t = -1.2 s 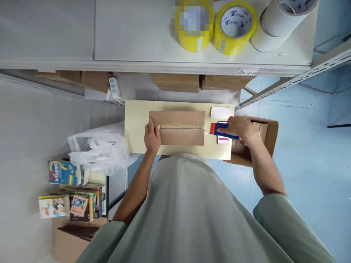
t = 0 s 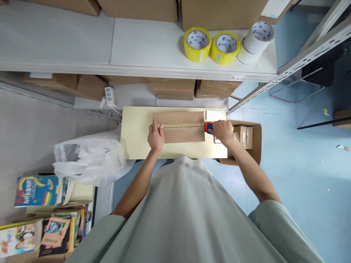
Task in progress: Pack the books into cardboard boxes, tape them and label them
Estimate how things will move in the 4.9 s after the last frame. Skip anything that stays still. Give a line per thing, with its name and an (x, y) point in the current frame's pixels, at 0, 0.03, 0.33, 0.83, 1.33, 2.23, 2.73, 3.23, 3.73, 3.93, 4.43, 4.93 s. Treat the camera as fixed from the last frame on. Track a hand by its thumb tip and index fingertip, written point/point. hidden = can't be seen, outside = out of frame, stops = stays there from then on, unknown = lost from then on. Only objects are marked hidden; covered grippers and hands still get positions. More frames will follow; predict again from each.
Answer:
long brown cardboard box: (179, 127) (179, 127) (180, 129) (180, 128) (180, 129) (152, 130) (160, 129) (160, 130) (158, 133) (158, 133) (157, 132) (157, 129)
orange and blue tape dispenser: (213, 128) (213, 128) (215, 131) (216, 133) (217, 129) (188, 136) (195, 162) (195, 157) (196, 146) (197, 144) (197, 144) (194, 147)
left hand: (162, 124)/(154, 119) (162, 124)/(154, 119) (163, 125)/(155, 118) (163, 125)/(156, 118) (163, 125)/(153, 120) (137, 139)/(133, 136) (146, 145)/(140, 142) (150, 148)/(134, 139) (180, 133)/(181, 124) (178, 133)/(181, 125) (178, 133)/(181, 126) (191, 119)/(183, 111)
right hand: (211, 129)/(216, 129) (210, 129)/(215, 129) (212, 132)/(220, 130) (214, 134)/(221, 132) (215, 131)/(220, 133) (185, 136)/(185, 140) (189, 166)/(199, 162) (191, 163)/(197, 157) (192, 151)/(198, 144) (193, 150)/(198, 143) (192, 150)/(199, 144) (188, 152)/(194, 149)

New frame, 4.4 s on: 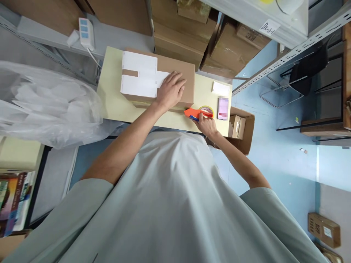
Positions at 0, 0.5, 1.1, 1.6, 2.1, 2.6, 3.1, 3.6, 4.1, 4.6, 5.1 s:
long brown cardboard box: (157, 80) (157, 78) (158, 84) (163, 91) (170, 93) (172, 87) (170, 88) (154, 82) (160, 82) (163, 86) (161, 88)
orange and blue tape dispenser: (199, 114) (193, 120) (187, 124) (191, 126) (189, 127) (199, 107) (191, 118) (168, 120) (181, 112) (192, 96) (187, 115)
left hand: (184, 89)/(188, 82) (201, 76)/(191, 68) (194, 84)/(186, 70) (196, 95)/(192, 80) (199, 103)/(198, 88) (198, 109)/(200, 95) (191, 120)/(195, 116) (189, 72)/(185, 68) (192, 86)/(188, 86) (193, 93)/(190, 94) (193, 89)/(187, 77)
right hand: (193, 119)/(200, 116) (188, 121)/(195, 120) (194, 125)/(191, 124) (203, 124)/(197, 124) (201, 125)/(197, 125) (209, 108)/(208, 102) (200, 120)/(198, 115) (181, 121)/(174, 122) (193, 110)/(187, 111) (203, 95)/(200, 95) (200, 113)/(194, 111)

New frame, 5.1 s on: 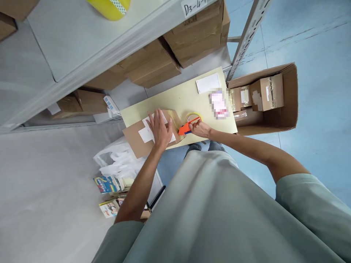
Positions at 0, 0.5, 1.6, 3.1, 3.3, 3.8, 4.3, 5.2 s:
long brown cardboard box: (150, 133) (152, 132) (151, 130) (129, 144) (129, 144) (136, 138) (115, 132) (146, 131)
orange and blue tape dispenser: (189, 125) (185, 134) (182, 111) (76, 29) (69, 32) stops
left hand: (171, 120)/(162, 110) (174, 130)/(176, 124) (174, 129)/(177, 124) (55, 106)/(34, 84) (94, 111)/(88, 98) (126, 105)/(135, 109) (113, 127)/(120, 130) (136, 137)/(137, 137)
right hand: (194, 127)/(190, 124) (188, 138)/(186, 139) (187, 117)/(187, 116) (62, 46)/(54, 21) (52, 48)/(48, 22) (181, 128)/(179, 131) (165, 131)/(172, 121) (171, 122)/(182, 123)

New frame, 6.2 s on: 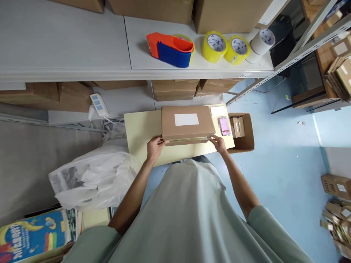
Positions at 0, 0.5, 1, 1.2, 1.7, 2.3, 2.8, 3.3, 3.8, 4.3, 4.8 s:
white shipping label: (218, 111) (218, 111) (218, 111) (218, 111) (213, 111) (213, 111) (215, 110) (216, 104) (206, 109) (205, 110) (210, 108)
left hand: (168, 139)/(166, 139) (158, 142)/(158, 138) (219, 115)/(220, 114) (210, 116)/(210, 112) (207, 118)/(207, 113) (210, 119)/(206, 113) (211, 118)/(209, 112) (214, 101)/(211, 105) (202, 104)/(200, 107) (201, 105)/(199, 107) (210, 101)/(209, 104)
right hand: (207, 137)/(207, 137) (213, 137)/(210, 134) (228, 115)/(224, 115) (225, 110)/(222, 111) (220, 110)/(217, 111) (219, 112)/(217, 111) (222, 110)/(220, 111) (216, 106)/(213, 107) (209, 107)/(211, 112) stops

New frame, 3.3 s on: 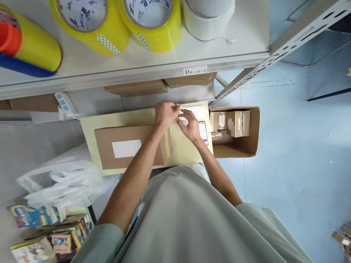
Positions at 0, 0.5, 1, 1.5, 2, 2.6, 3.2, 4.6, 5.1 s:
white shipping label: (182, 112) (175, 114) (175, 114) (178, 114) (157, 153) (110, 187) outside outside (6, 206)
left hand: (180, 106)/(178, 110) (167, 108)/(166, 111) (166, 109)/(166, 111) (169, 109)/(170, 112) (132, 161)/(137, 163) (84, 187)/(96, 183) outside outside (15, 212)/(3, 195)
right hand: (178, 117)/(177, 116) (184, 108)/(184, 117) (184, 107)/(185, 116) (184, 108)/(184, 114) (178, 136)/(179, 139) (132, 186)/(145, 176) outside/(37, 246) (3, 225)/outside (37, 203)/(31, 208)

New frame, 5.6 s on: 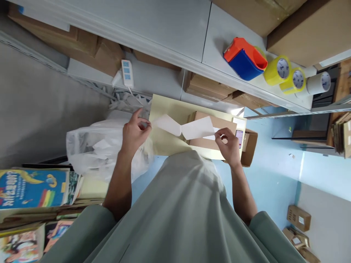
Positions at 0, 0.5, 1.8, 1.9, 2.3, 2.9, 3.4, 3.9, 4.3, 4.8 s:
white shipping label: (198, 129) (206, 134) (232, 140) (230, 140) (231, 141) (223, 148) (216, 136) (212, 132) stops
label backing paper: (167, 125) (89, 94) hidden hidden hidden hidden hidden hidden hidden hidden
left hand: (149, 125)/(144, 109) (113, 111)/(103, 100) (224, 141)/(218, 137) (223, 141)/(218, 137) (224, 142)/(219, 139) (216, 146)/(209, 147) (209, 131)/(204, 131) (204, 128)/(202, 128) stops
right hand: (216, 135)/(215, 137) (218, 137)/(217, 140) (242, 143)/(239, 145) (244, 143)/(240, 144) (242, 143)/(236, 145) (236, 151)/(234, 153) (227, 136)/(225, 141) (221, 133)/(221, 137) (220, 132)/(220, 137) (219, 136)/(221, 139)

